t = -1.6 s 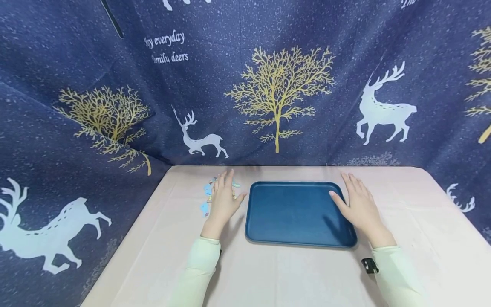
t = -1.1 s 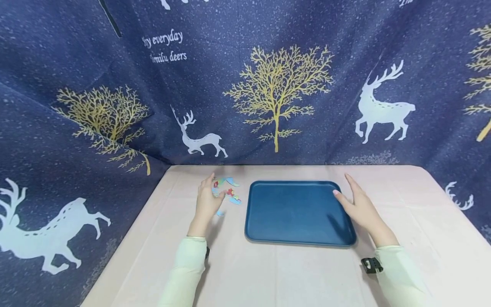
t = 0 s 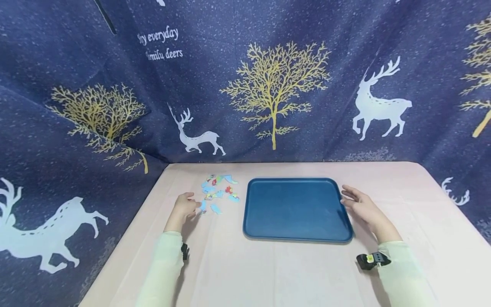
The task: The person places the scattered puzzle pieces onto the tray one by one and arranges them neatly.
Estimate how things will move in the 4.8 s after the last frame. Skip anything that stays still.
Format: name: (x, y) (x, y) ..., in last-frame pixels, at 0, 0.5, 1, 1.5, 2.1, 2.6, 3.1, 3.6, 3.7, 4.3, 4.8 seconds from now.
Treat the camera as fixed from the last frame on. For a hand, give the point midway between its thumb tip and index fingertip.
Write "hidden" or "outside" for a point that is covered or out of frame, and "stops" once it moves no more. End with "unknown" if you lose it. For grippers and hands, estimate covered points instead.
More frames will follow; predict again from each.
light blue puzzle piece with a pink and white tip: (203, 206) (203, 206) (203, 206) (204, 205) (212, 202) (232, 189) (259, 181) (286, 178) (291, 177) (319, 178) (325, 185)
left hand: (195, 200) (196, 207) (200, 208) (201, 207) (208, 200) (230, 187) (257, 180) (284, 175) (289, 174) (316, 175) (323, 183)

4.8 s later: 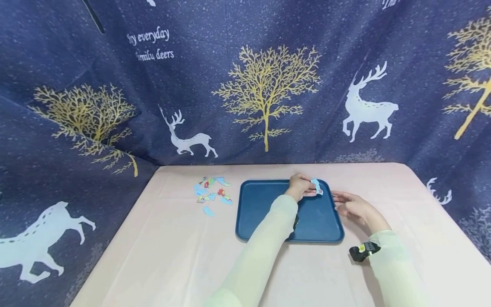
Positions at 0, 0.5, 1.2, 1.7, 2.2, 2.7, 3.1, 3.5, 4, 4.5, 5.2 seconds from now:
left hand: (314, 184) (317, 188) (316, 185) (302, 177) (280, 172) (247, 170) (218, 173) (200, 180) (194, 189) (196, 193) (197, 194)

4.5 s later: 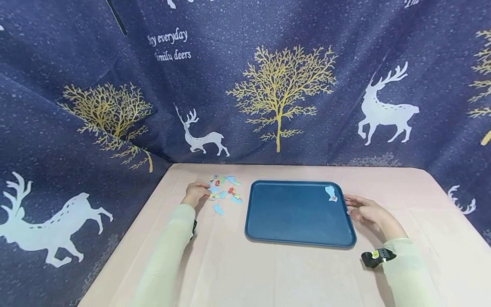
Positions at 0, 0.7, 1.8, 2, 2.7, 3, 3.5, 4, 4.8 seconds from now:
light blue puzzle piece with white markings: (213, 188) (213, 190) (221, 181) (227, 178) (246, 175) (256, 176) (272, 177) (286, 179) (310, 187)
left hand: (208, 191) (209, 191) (214, 182) (220, 180) (241, 173) (253, 174) (270, 174) (284, 177) (308, 183)

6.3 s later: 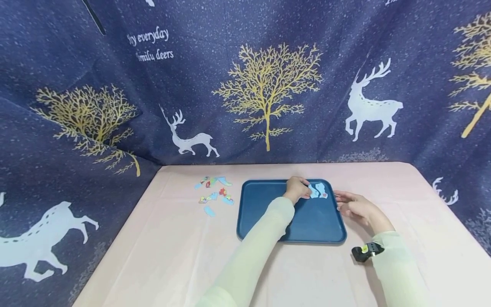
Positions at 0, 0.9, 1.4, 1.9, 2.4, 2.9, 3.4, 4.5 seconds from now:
left hand: (312, 190) (308, 185) (283, 174) (244, 171) (216, 174) (208, 179) (211, 184) (214, 176)

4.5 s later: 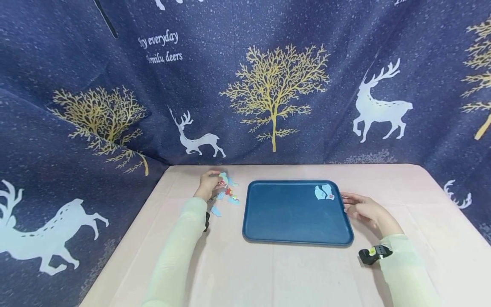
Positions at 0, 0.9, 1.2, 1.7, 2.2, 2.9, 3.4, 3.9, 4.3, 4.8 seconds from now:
blue, green and red puzzle piece: (223, 180) (266, 170) (281, 171) (298, 178) (305, 186) (308, 191) stops
left hand: (220, 176) (263, 166) (279, 169) (295, 175) (304, 183) (307, 190) (306, 190) (305, 189) (299, 184) (279, 175)

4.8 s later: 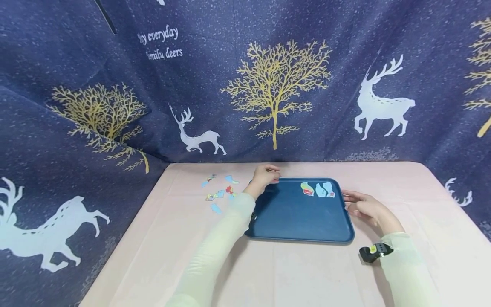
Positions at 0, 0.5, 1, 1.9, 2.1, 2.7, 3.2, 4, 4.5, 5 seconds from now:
red and orange puzzle piece: (229, 189) hidden hidden (229, 190) (229, 190) (231, 188) (234, 184) (271, 175) (287, 181) (294, 185)
left hand: (280, 172) (254, 169) (231, 177) (230, 190) (230, 190) (231, 188) (233, 182) (270, 173) (287, 179) (294, 184)

